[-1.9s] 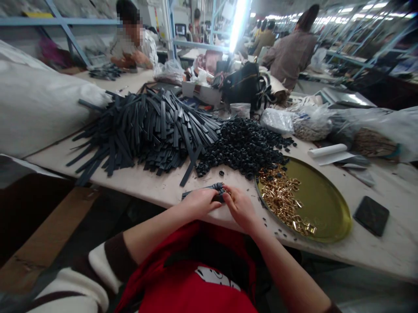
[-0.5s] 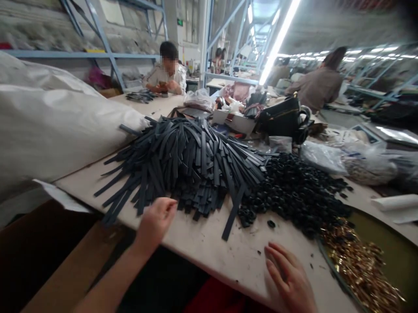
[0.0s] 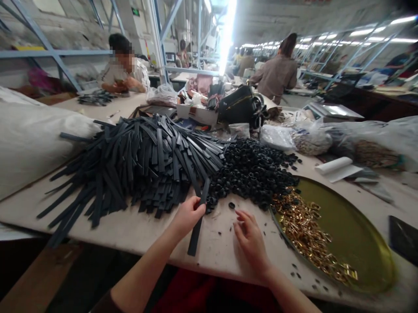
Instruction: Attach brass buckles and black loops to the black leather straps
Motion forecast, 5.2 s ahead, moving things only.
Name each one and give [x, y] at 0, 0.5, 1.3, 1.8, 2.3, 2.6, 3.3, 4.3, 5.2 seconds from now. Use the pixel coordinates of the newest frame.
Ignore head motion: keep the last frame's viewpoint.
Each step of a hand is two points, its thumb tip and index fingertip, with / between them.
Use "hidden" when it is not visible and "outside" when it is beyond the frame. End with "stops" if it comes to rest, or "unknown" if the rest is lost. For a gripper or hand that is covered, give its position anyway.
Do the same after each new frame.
black leather strap: [199, 217] [221, 276] [204, 234] [216, 295] [248, 265] [240, 247] [246, 242] [239, 273] [243, 270]
small black loop: [232, 206] [248, 222] [246, 237] [245, 252] [247, 265] hidden hidden hidden hidden
brass buckle: hidden hidden hidden hidden hidden hidden [269, 249] [256, 262] [248, 274]
left hand: [205, 206]/[207, 207] [237, 261]/[239, 254] [234, 234]/[229, 231] [248, 260]/[249, 258] [261, 276]/[245, 247] [250, 250]/[248, 258] [265, 248]/[257, 250] [244, 279]/[242, 292] [250, 277]/[248, 284]
right hand: [238, 222]/[235, 210] [252, 223]/[245, 215] [252, 244]/[253, 236] [254, 262]/[249, 253] [261, 275]/[254, 251] [288, 224]/[289, 225] [264, 252]/[256, 234] [258, 263]/[253, 255] [257, 263]/[255, 267]

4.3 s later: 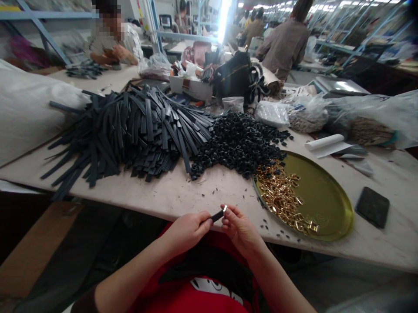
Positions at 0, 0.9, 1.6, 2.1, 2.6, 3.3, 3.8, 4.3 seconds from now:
black leather strap: [212, 220] [215, 219] [216, 225] [215, 208] [217, 199] [198, 196] [161, 198] [188, 207]
brass buckle: [225, 210] [217, 219] [216, 223] [217, 206] hidden hidden hidden hidden
small black loop: hidden hidden hidden hidden hidden [179, 188] [177, 186] [186, 204]
left hand: [212, 221]/[211, 231] [218, 221]/[217, 225] [220, 227]/[215, 232] [224, 210]/[215, 213] [223, 199]/[221, 206] [199, 195]/[202, 199] [164, 196]/[168, 201] [191, 208]/[194, 216]
right hand: [225, 209]/[224, 207] [225, 211]/[224, 215] [226, 222]/[223, 227] [222, 208]/[221, 213] [247, 169]/[246, 171] [218, 192]/[216, 191] [183, 189]/[180, 190] [192, 199]/[194, 199]

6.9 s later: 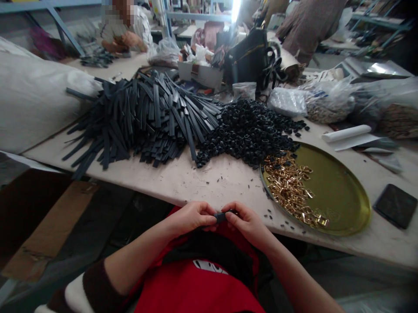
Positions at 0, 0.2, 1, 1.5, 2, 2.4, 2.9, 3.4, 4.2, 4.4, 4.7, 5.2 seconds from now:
black leather strap: [217, 217] [219, 213] [217, 212] [219, 216] [218, 214] [222, 204] [211, 186] stops
black leather strap: hidden hidden hidden hidden hidden hidden hidden [164, 179] [203, 209] [208, 195] [214, 194] [224, 216]
small black loop: [221, 217] [223, 213] [221, 212] [223, 216] [221, 214] [226, 205] [229, 194] [231, 183] stops
small black loop: hidden hidden hidden hidden hidden hidden hidden hidden [232, 173] [228, 174] [227, 185] [229, 213]
left hand: [218, 221]/[219, 218] [220, 217]/[219, 216] [215, 217]/[219, 211] [219, 219]/[219, 228] [218, 218]/[219, 225] [224, 206]/[216, 215] [191, 150]/[185, 143] [176, 157]/[170, 151] [214, 197]/[218, 193] [215, 184]/[217, 192] [217, 193]/[217, 201] [225, 217]/[217, 229]
right hand: [226, 214]/[223, 213] [225, 213]/[220, 212] [226, 212]/[222, 210] [227, 214]/[226, 214] [226, 215]/[224, 215] [225, 201]/[221, 197] [227, 182]/[226, 181] [252, 172]/[250, 167] [234, 169]/[231, 170] [230, 170]/[231, 174] [229, 183]/[228, 180] [234, 212]/[236, 209]

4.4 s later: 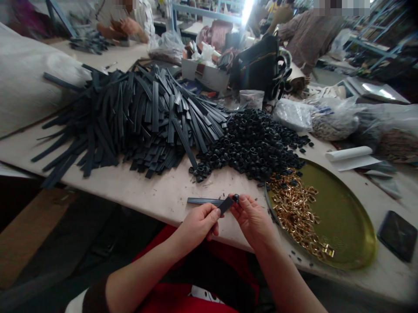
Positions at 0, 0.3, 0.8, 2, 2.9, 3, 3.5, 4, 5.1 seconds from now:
black leather strap: [211, 222] [218, 222] [233, 257] [241, 233] [218, 240] [218, 242] [218, 240] [218, 235] [220, 271]
small black loop: [235, 198] [235, 211] [239, 254] hidden hidden hidden hidden hidden hidden
brass buckle: hidden hidden hidden [292, 223] [234, 246] [233, 251] [233, 233] [224, 232] [224, 268]
left hand: [220, 209]/[221, 218] [222, 220]/[220, 230] [234, 260]/[224, 275] [249, 235]/[244, 245] [233, 248]/[228, 247] [233, 252]/[228, 250] [222, 241]/[219, 250] [229, 239]/[223, 245] [230, 278]/[224, 282]
right hand: [239, 195]/[238, 197] [237, 211]/[235, 205] [246, 255]/[247, 247] [289, 224]/[286, 227] [237, 262]/[231, 261] [236, 267]/[230, 263] [237, 235]/[234, 222] [231, 231]/[228, 234] [229, 268]/[232, 265]

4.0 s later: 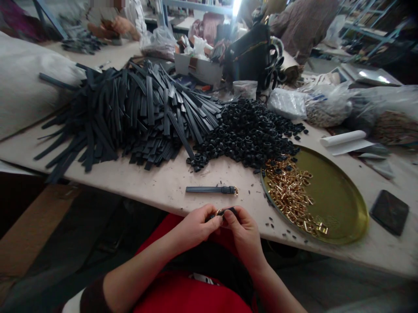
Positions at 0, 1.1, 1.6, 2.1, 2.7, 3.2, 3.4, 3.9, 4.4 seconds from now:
black leather strap: [214, 216] [216, 246] [218, 222] [216, 192] [221, 228] [222, 226] [220, 229] [216, 220] [216, 213]
brass buckle: [219, 213] [220, 242] [218, 220] hidden hidden hidden hidden hidden hidden
small black loop: hidden hidden hidden [241, 176] [232, 224] [228, 221] [223, 227] [224, 213] [225, 207]
left hand: [224, 218]/[219, 225] [226, 250]/[220, 256] [228, 228]/[229, 219] [222, 191]/[221, 199] [227, 229]/[220, 242] [224, 227]/[222, 236] [223, 231]/[217, 243] [222, 218]/[223, 226] [221, 215]/[225, 219]
right hand: [226, 211]/[223, 215] [224, 241]/[227, 240] [240, 206]/[229, 219] [241, 180]/[244, 183] [232, 230]/[232, 221] [235, 221]/[233, 219] [227, 228]/[226, 220] [231, 212]/[231, 208] [231, 210]/[228, 204]

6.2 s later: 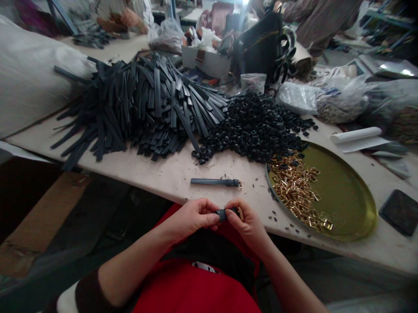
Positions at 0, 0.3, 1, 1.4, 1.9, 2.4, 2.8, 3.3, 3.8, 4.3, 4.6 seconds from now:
black leather strap: [219, 215] [221, 231] [222, 221] [221, 211] [211, 189] stops
black leather strap: [190, 134] [190, 134] [190, 134] [190, 134] [190, 134] [203, 136] [212, 206] [210, 203] [220, 194] [220, 209] [223, 219]
brass buckle: [239, 213] [239, 215] [240, 222] [238, 216] [240, 200] [241, 187] stops
small black loop: [223, 214] [224, 231] [225, 221] [225, 211] [231, 198] [235, 187] stops
small black loop: hidden hidden hidden hidden hidden hidden hidden [252, 159] [238, 179] [240, 203] [230, 223]
left hand: [222, 218]/[220, 215] [225, 233]/[222, 227] [223, 229]/[218, 241] [224, 217]/[219, 227] [193, 138]/[196, 136] [207, 159]/[203, 130] [220, 201]/[229, 204] [215, 204]/[223, 194] [221, 193]/[224, 200] [223, 219]/[219, 232] [227, 229]/[221, 241]
right hand: [226, 211]/[226, 210] [229, 228]/[229, 230] [229, 218]/[223, 213] [227, 208]/[220, 203] [228, 179]/[230, 174] [263, 166]/[261, 161] [256, 165]/[257, 166] [253, 162]/[251, 161] [242, 180]/[237, 173] [245, 207]/[239, 197] [235, 224]/[230, 212]

